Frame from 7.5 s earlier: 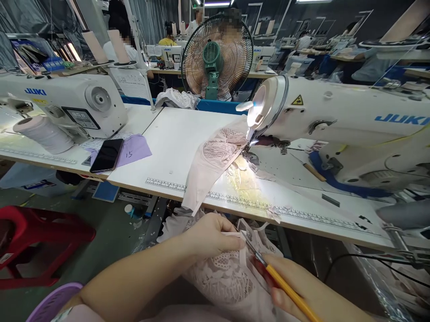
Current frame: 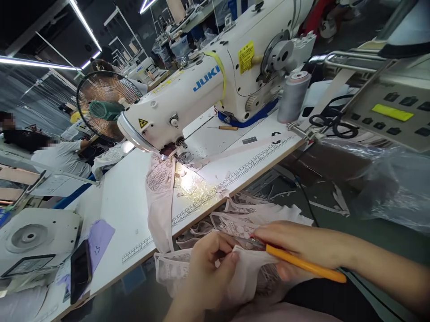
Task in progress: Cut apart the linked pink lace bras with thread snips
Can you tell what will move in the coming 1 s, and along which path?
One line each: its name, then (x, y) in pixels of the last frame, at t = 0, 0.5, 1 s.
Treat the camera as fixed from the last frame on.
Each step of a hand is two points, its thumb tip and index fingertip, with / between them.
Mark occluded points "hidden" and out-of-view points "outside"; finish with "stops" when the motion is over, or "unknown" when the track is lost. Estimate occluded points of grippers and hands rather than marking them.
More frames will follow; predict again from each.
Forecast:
scissors with red and orange handles: (285, 253) (277, 257) (274, 257)
left hand: (236, 252)/(229, 264) (220, 243)/(215, 256) (221, 244)/(214, 254)
right hand: (266, 269)/(278, 253) (269, 285)/(279, 261) (266, 276)/(286, 267)

